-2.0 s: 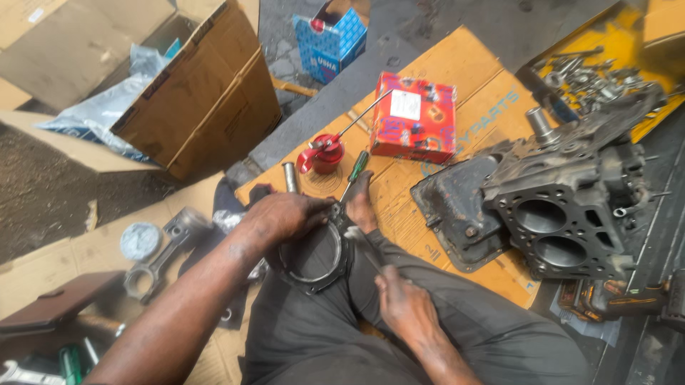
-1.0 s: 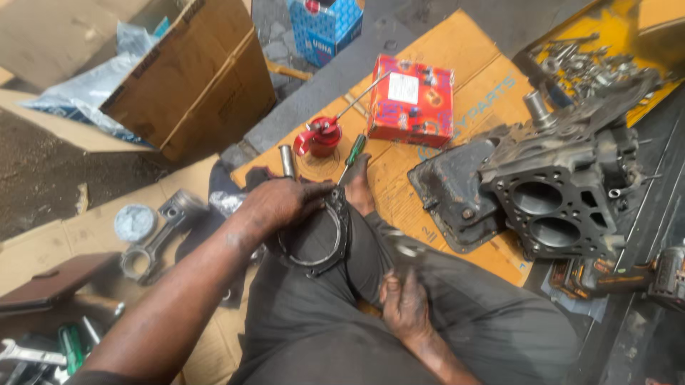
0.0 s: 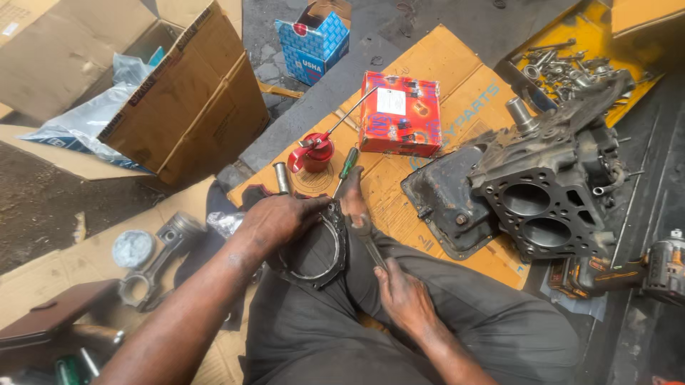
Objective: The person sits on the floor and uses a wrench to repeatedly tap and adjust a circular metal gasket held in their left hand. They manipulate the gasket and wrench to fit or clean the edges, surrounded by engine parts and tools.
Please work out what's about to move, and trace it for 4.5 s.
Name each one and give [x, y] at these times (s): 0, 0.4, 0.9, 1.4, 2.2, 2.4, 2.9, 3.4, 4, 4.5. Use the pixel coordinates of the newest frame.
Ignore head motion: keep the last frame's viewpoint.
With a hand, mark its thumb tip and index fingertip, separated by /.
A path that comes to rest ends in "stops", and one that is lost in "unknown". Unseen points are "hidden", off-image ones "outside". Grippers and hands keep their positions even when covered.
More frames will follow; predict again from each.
ring-shaped metal seal housing: [311, 247] [310, 254] [309, 248] [313, 243] [310, 242] [311, 242] [307, 245] [295, 238] [303, 254] [306, 256]
large open-end wrench: [376, 255] [406, 267] [397, 279] [373, 283] [370, 259] [403, 281] [367, 284] [383, 266] [386, 258] [369, 245]
left hand: [318, 217]/[327, 202] [316, 223]/[323, 208] [317, 217]/[325, 201] [315, 212]/[322, 191] [295, 212]/[315, 188] [299, 212]/[310, 193] [297, 216]/[306, 193] [286, 204]/[279, 193] [285, 218]/[291, 227] [291, 221]/[296, 228]
right hand: [379, 270]/[386, 269] [394, 278]/[397, 279] [389, 291]/[392, 290] [381, 300]/[389, 299] [373, 272]/[383, 272] [390, 284]/[393, 289] [370, 299]/[378, 299] [379, 275]/[384, 271] [380, 269]/[384, 249] [376, 260]/[382, 257]

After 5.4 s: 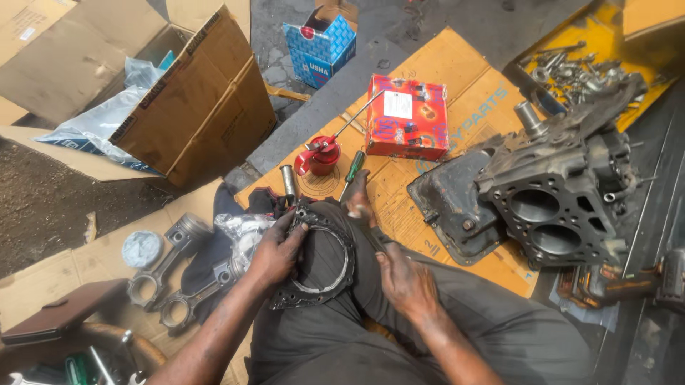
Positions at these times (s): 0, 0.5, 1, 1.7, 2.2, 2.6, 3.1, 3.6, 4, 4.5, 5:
large open-end wrench: [378, 241] [373, 248] [367, 249] [391, 256] [386, 261] [413, 254] [389, 260] [374, 271] [379, 267] [397, 258] [389, 259]
right hand: [382, 256]/[389, 254] [380, 263]/[390, 260] [375, 264]/[388, 264] [394, 265]/[394, 274] [393, 273]/[403, 274] [405, 262]/[408, 266] [393, 273]/[399, 271] [378, 286]/[389, 286] [384, 283]/[395, 286] [394, 268]/[403, 271] [390, 275]/[398, 281]

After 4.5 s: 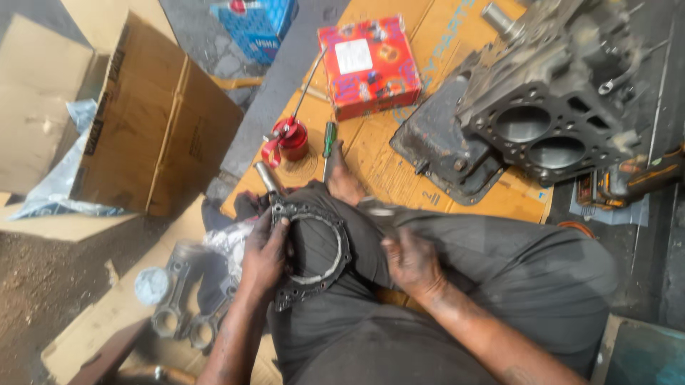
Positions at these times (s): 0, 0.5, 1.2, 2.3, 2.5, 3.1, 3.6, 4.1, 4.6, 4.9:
ring-shaped metal seal housing: [309, 252] [308, 252] [296, 247] [279, 239] [277, 236] [286, 226] [292, 218] [294, 225] [290, 216] [287, 223]
large open-end wrench: [385, 227] [381, 229] [393, 234] [371, 264] [348, 270] [341, 256] [357, 243] [339, 265] [367, 233] [345, 241]
left hand: [285, 220]/[287, 206] [283, 224]/[283, 210] [265, 221]/[271, 218] [249, 214]/[252, 207] [249, 212]/[250, 198] [258, 200]/[262, 192] [257, 198]/[260, 192] [260, 204]/[263, 195] [255, 198]/[260, 192] [255, 201]/[255, 191]
right hand: [384, 238]/[395, 238] [385, 244]/[396, 247] [394, 250]/[402, 252] [373, 274]/[381, 275] [359, 279]/[374, 274] [354, 266]/[366, 262] [361, 258]/[366, 255] [351, 276]/[363, 269] [370, 249]/[381, 251] [355, 262]/[354, 246]

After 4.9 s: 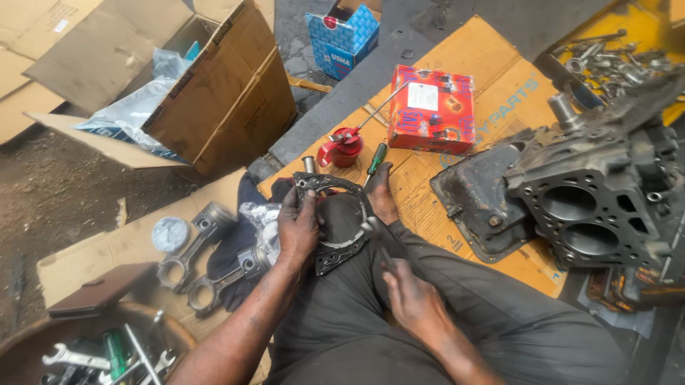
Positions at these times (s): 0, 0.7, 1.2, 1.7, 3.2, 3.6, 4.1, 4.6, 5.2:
ring-shaped metal seal housing: [332, 220] [330, 224] [314, 228] [316, 225] [319, 222] [321, 229] [336, 239] [332, 240] [316, 243]
large open-end wrench: [384, 255] [381, 292] [380, 279] [399, 275] [419, 273] [432, 248] [405, 259] [414, 260] [393, 267]
left hand: [312, 191]/[312, 182] [306, 197]/[307, 190] [294, 201]/[288, 186] [297, 197]/[289, 184] [299, 193]/[303, 187] [299, 196]/[306, 197] [317, 201]/[319, 207] [315, 200]/[317, 209] [313, 199]/[313, 209]
right hand: [388, 276]/[391, 261] [372, 332]/[362, 323] [395, 299]/[405, 299] [406, 301]/[402, 297] [410, 282]/[406, 281] [426, 284]/[422, 269] [417, 291]/[419, 271] [419, 289]/[421, 269] [411, 296]/[411, 276]

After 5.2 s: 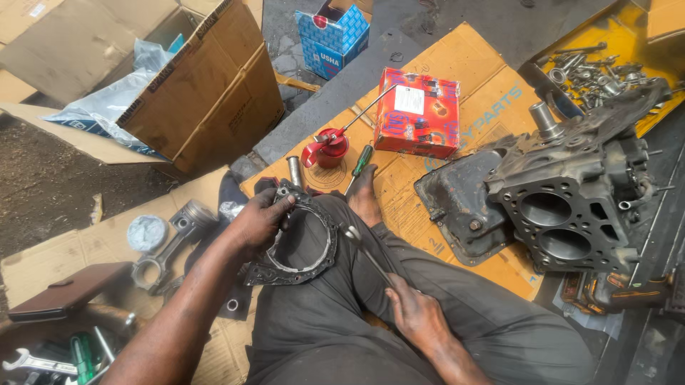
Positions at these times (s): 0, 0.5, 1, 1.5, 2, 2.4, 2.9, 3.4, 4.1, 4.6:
ring-shaped metal seal housing: [298, 238] [301, 235] [297, 237] [301, 234] [295, 238] [298, 231] [300, 227] [296, 217] [303, 206] [304, 207]
large open-end wrench: [376, 264] [397, 277] [375, 271] [414, 273] [372, 271] [385, 258] [402, 272] [377, 257] [418, 246] [370, 263]
left hand: [296, 193]/[296, 204] [295, 195]/[296, 204] [295, 196]/[299, 204] [295, 195]/[296, 202] [294, 199]/[296, 206] [296, 192]/[295, 200] [306, 189]/[303, 193] [304, 182]/[302, 179] [309, 170]/[305, 162] [306, 171]/[301, 167]
right hand: [392, 294]/[393, 274] [397, 293]/[396, 286] [389, 298]/[391, 285] [402, 288]/[400, 281] [386, 294]/[392, 290] [393, 284]/[395, 285] [394, 282]/[397, 285] [391, 279]/[391, 272] [404, 267]/[399, 270] [378, 278]/[391, 277]

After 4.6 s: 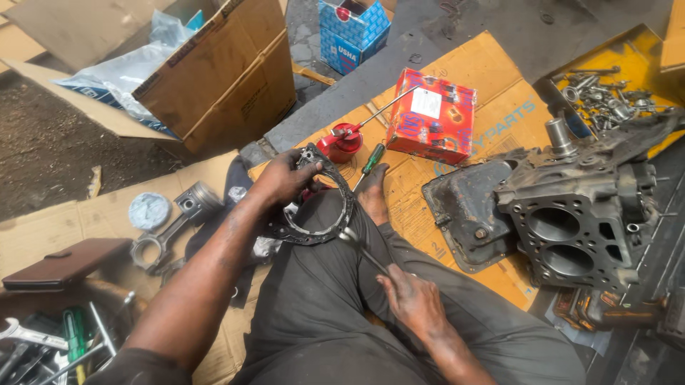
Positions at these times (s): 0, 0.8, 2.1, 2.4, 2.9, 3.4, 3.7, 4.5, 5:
ring-shaped metal seal housing: [314, 202] [316, 203] [445, 172] [447, 170] [446, 162] stops
large open-end wrench: [375, 263] [416, 248] [493, 223] [493, 218] [467, 211] [500, 204] [500, 205] [472, 206] [501, 211]
left hand: [319, 166]/[313, 161] [316, 164]/[310, 166] [434, 138]/[433, 144] [436, 136]/[436, 141] [428, 135]/[430, 139] [429, 139]/[430, 143] [430, 135]/[431, 141] [432, 136]/[434, 140] [425, 139]/[429, 142]
right hand: [382, 279]/[394, 279] [404, 268]/[396, 269] [483, 242]/[503, 220] [481, 241]/[504, 216] [469, 242]/[481, 213] [480, 229]/[510, 206] [483, 229]/[511, 205] [467, 233]/[486, 206] [483, 226]/[476, 221]

